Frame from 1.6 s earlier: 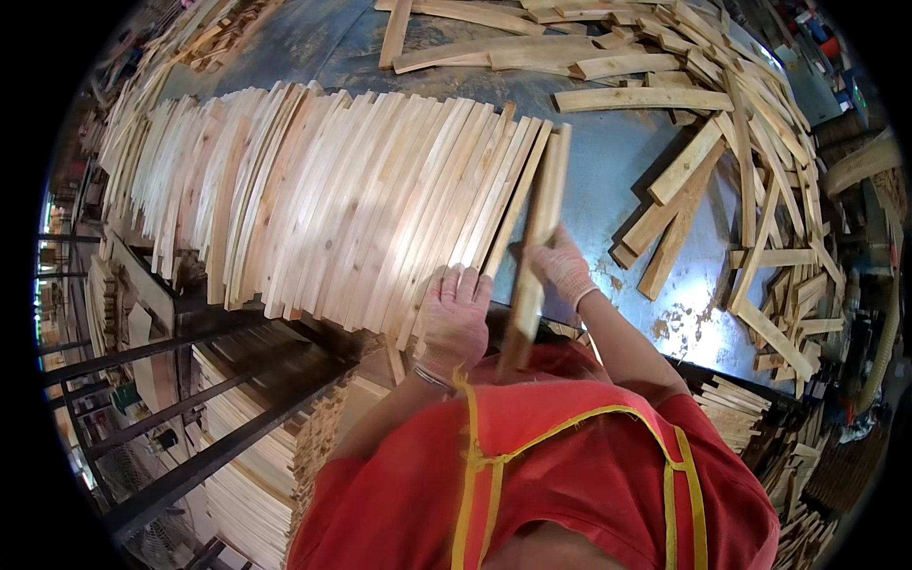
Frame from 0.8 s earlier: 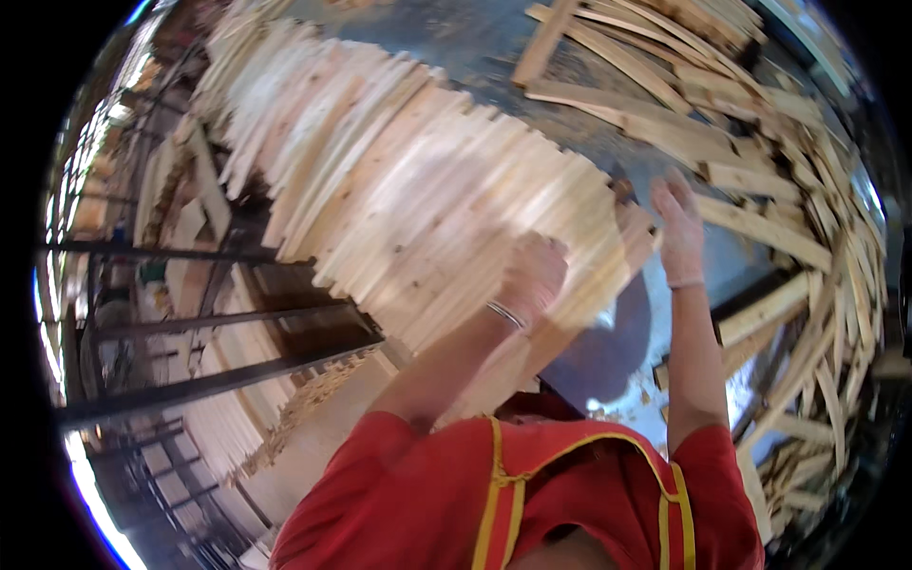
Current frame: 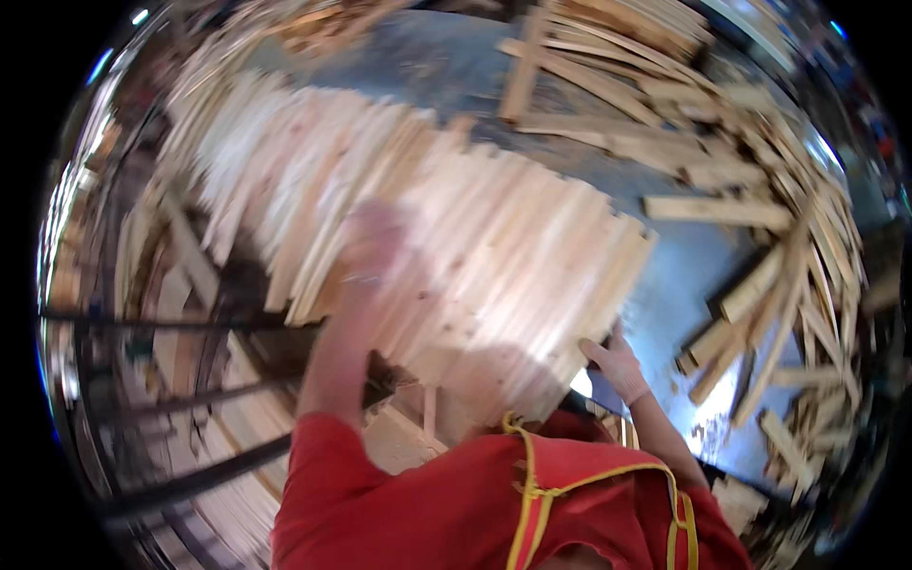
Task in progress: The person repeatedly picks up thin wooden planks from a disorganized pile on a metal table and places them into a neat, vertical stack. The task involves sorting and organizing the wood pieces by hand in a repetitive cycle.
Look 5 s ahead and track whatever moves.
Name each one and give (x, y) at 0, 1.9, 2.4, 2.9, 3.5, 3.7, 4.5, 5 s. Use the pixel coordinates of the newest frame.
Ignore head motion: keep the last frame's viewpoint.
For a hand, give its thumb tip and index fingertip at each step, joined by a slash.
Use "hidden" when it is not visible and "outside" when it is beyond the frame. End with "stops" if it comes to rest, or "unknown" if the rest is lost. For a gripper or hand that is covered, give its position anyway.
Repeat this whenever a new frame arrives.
tan wooden plank: (717, 211) (643, 325) (636, 318) (630, 341) (630, 341) hidden hidden hidden
brown wooden plank: hidden (752, 248) (744, 236) (678, 316) (626, 336) (625, 326) (625, 326) hidden
narrow wooden plank: hidden (721, 298) (721, 298) (656, 323) (615, 330) (613, 322) hidden hidden
pale yellow wooden plank: hidden (749, 255) (749, 255) (749, 255) (749, 255) (749, 255) (736, 291) (640, 358)
dark wide wooden plank: hidden (770, 353) (770, 353) (770, 353) (770, 353) (770, 353) (745, 344) (716, 384)
left hand: (393, 232)/(384, 225) (580, 415)/(571, 377) (574, 376)/(570, 350) (640, 393)/(631, 369) (580, 406)/(590, 374) (623, 399)/(634, 361) (669, 352)/(679, 311) (581, 456)/(581, 428)
right hand: (579, 345)/(603, 321) (648, 328)/(661, 307) (724, 306)/(744, 285) (668, 405)/(676, 370) (599, 378)/(616, 356) (651, 350)/(652, 328) (724, 330)/(737, 309) (626, 368)/(640, 343)

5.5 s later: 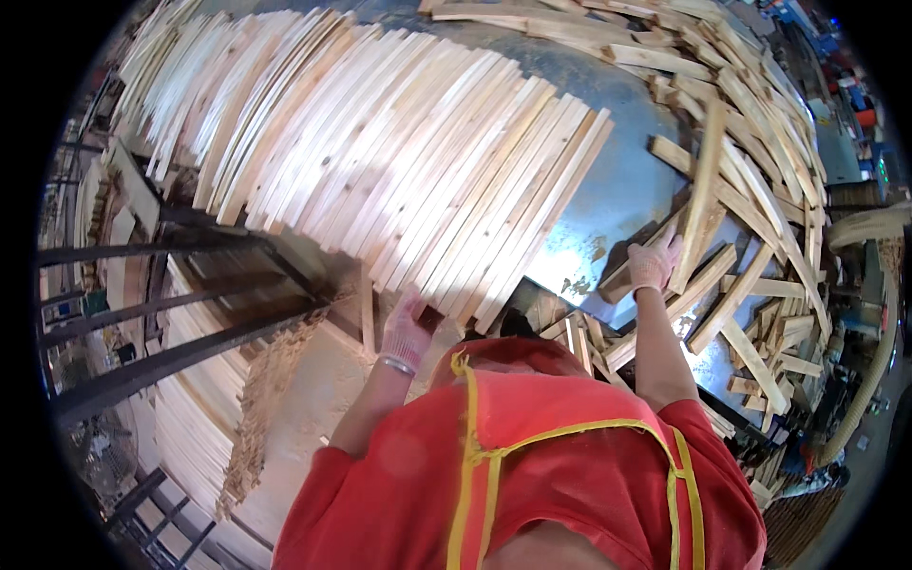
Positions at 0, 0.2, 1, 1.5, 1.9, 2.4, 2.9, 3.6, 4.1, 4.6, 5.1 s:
dark wide wooden plank: (644, 252) (644, 252) (629, 237) (622, 231) (579, 229) (561, 205) (557, 183) hidden hidden hidden hidden
long wooden plank: (701, 192) (676, 192) (675, 122) (625, 274) (596, 246) (598, 236) (549, 201) (549, 201) hidden hidden hidden
light wooden plank: (717, 188) (717, 188) (717, 188) (717, 188) (717, 188) (717, 188) (697, 135) (605, 210) (584, 205) (584, 205) hidden
golden brown wooden plank: hidden hidden hidden (689, 248) (689, 248) (689, 248) (689, 248) (641, 207) (657, 258) (584, 243) (528, 213)
beige wooden plank: (684, 296) (684, 296) (684, 296) (684, 296) (684, 296) (684, 296) (684, 296) (684, 296) (684, 296) (628, 319) (568, 229)
left hand: (412, 290)/(420, 284) (390, 307)/(398, 299) (392, 204)/(382, 176) (275, 173)/(267, 168) (323, 186)/(310, 153) (524, 296)/(532, 262) (521, 276)/(530, 239) (533, 286)/(536, 239) (543, 284)/(549, 243) (576, 285)/(577, 273) (538, 215)/(543, 212)
right hand: (635, 246)/(669, 226) (593, 270)/(627, 237) (681, 169)/(689, 140) (593, 253)/(611, 242) (585, 259)/(597, 250) (579, 261)/(589, 260) (676, 132)/(670, 132) (615, 210)/(640, 207) (638, 271)/(663, 259) (640, 295)/(670, 287) (582, 229)/(579, 203)

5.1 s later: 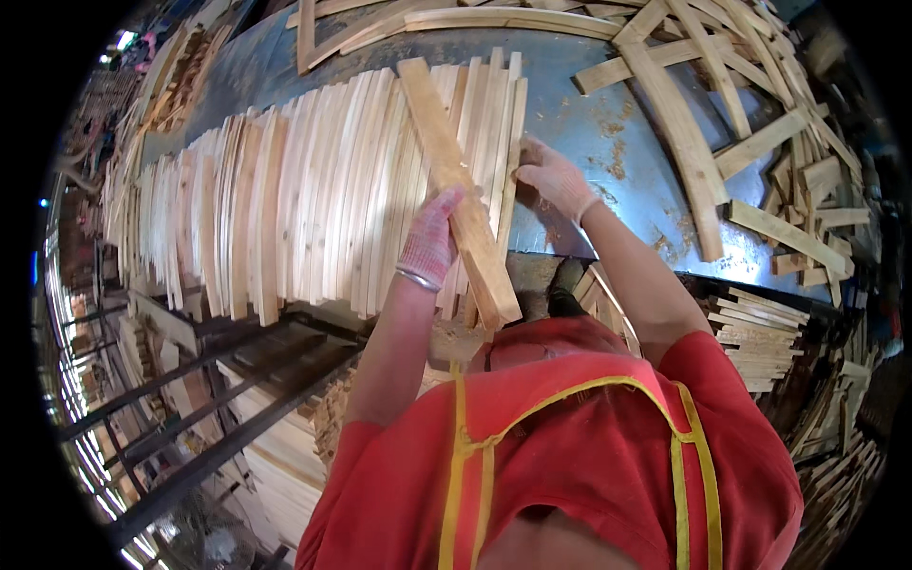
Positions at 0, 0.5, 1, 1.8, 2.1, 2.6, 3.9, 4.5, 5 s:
golden brown wooden plank: (457, 192) (616, 49) (616, 66) hidden hidden hidden hidden hidden hidden
beige wooden plank: (510, 185) (500, 158) (500, 158) hidden hidden hidden hidden hidden hidden
broad wooden plank: (684, 145) (684, 145) (629, 156) (523, 163) (519, 202) hidden hidden hidden hidden
yellowish wooden plank: hidden hidden (666, 134) (630, 151) (533, 198) (541, 195) (544, 162) (544, 162) hidden
bundle of pale planks: hidden hidden hidden (468, 193) (468, 193) (468, 193) (468, 193) (473, 187) (508, 179)
left hand: (455, 192)/(469, 184) (533, 230)/(527, 207) (595, 180)/(572, 156) (529, 197)/(500, 160) (423, 279)/(386, 275) (442, 314)/(454, 313) (276, 268)/(257, 252) (376, 314)/(389, 310) (429, 199)/(411, 213)
right hand: (513, 180)/(507, 156) (604, 152)/(606, 118) (614, 185)/(626, 146) (627, 156)/(624, 136) (532, 220)/(534, 189) (544, 166)/(556, 143) (562, 228)/(568, 208) (531, 170)/(563, 145) (560, 132)/(570, 119)

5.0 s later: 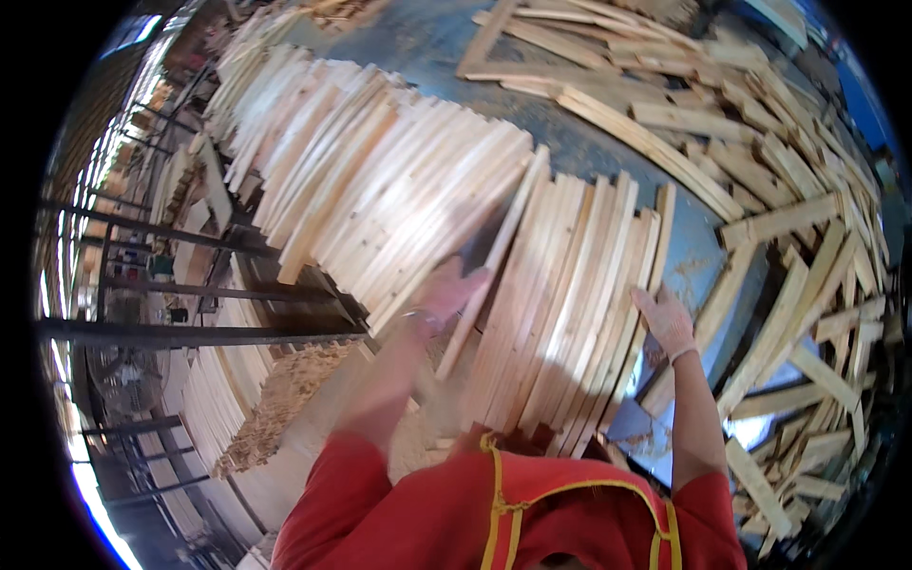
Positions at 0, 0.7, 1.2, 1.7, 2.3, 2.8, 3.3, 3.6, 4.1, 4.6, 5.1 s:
bundle of pale planks: (563, 306) (670, 160) (558, 304) (541, 303) (521, 298) (521, 298) (521, 298) (521, 298) (514, 288) (436, 309) (436, 309)
small bunch of rough planks: hidden hidden hidden (581, 371) (565, 346) (607, 366) (619, 329) (594, 347) (590, 346) (569, 291) (630, 302)
left hand: (489, 277)/(468, 274) (566, 237)/(511, 119) (478, 272)/(500, 238) (446, 320)/(450, 303) (449, 367)/(455, 367) (431, 357)/(449, 354) (487, 440)/(493, 406) (451, 385)/(454, 391) (481, 390)/(487, 352) (526, 392)/(516, 344) (407, 350)/(415, 351)
right hand: (633, 293)/(651, 282) (774, 288)/(801, 251) (613, 373)/(640, 346) (605, 346)/(630, 321) (515, 394)/(520, 376) (561, 424)/(567, 402) (562, 382)/(573, 367) (535, 383)/(560, 372) (528, 399)/(553, 375) (535, 323)/(593, 295) (588, 343)/(646, 313)

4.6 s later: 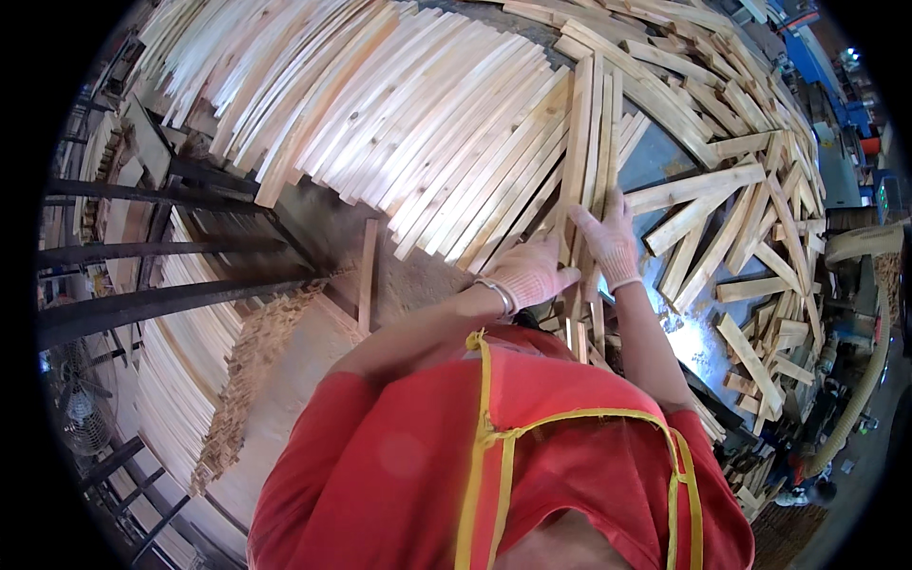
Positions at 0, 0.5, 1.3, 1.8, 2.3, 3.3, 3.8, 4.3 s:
bundle of pale planks: (520, 178) (520, 178) (571, 171) (563, 171) (594, 146) (413, 93) (388, 94) (403, 90)
small bunch of rough planks: (590, 185) (639, 196) (629, 182) (631, 176) (627, 171) (583, 177) stops
left hand: (577, 276)/(551, 235) (420, 263)/(424, 266) (441, 262)/(483, 259) (428, 283)/(468, 269) (463, 212)/(516, 221) (387, 143)/(374, 153) (331, 120)/(319, 104) (355, 131)/(348, 104)
right hand: (572, 211)/(613, 188) (618, 228)/(658, 203) (616, 243)/(647, 204) (617, 245)/(647, 207) (616, 246)/(646, 208) (442, 122)/(483, 114) (407, 146)/(469, 122) (472, 137)/(500, 126)

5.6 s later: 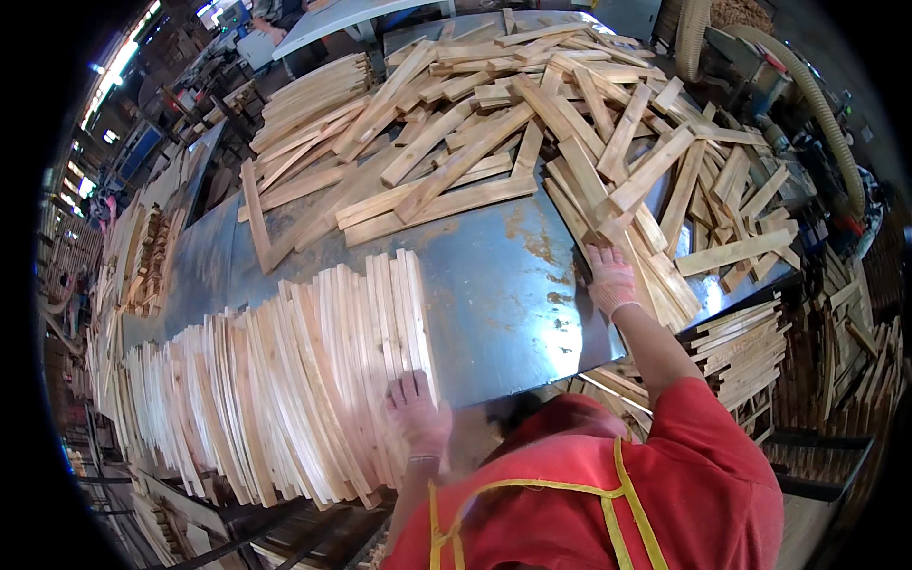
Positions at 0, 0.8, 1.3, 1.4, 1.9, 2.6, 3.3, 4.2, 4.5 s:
slim pale wooden plank: (623, 131) (646, 162) (468, 286) (443, 321) (432, 326) (432, 326) hidden hidden hidden
short tan wooden plank: (644, 178) (644, 178) (623, 199) (626, 202) (594, 243) (474, 156) (477, 336) (443, 332) (443, 332)
flat yellowish wooden plank: hidden hidden hidden hidden hidden (586, 149) (586, 149) (526, 295) (465, 351)
left hand: (445, 402)/(418, 373) (538, 353)/(520, 317) (478, 355)/(455, 330) (449, 374)/(431, 348) (461, 385)/(429, 359) (462, 377)/(435, 346) (479, 370)/(443, 344) (459, 382)/(450, 359) (472, 381)/(450, 352)
right hand: (591, 280)/(591, 247) (641, 203)/(660, 188) (611, 210)/(645, 192) (614, 215)/(645, 199) (587, 286)/(608, 250) (542, 216)/(550, 173) (517, 421)/(519, 395) (528, 294)/(530, 283) (489, 368)/(481, 344)

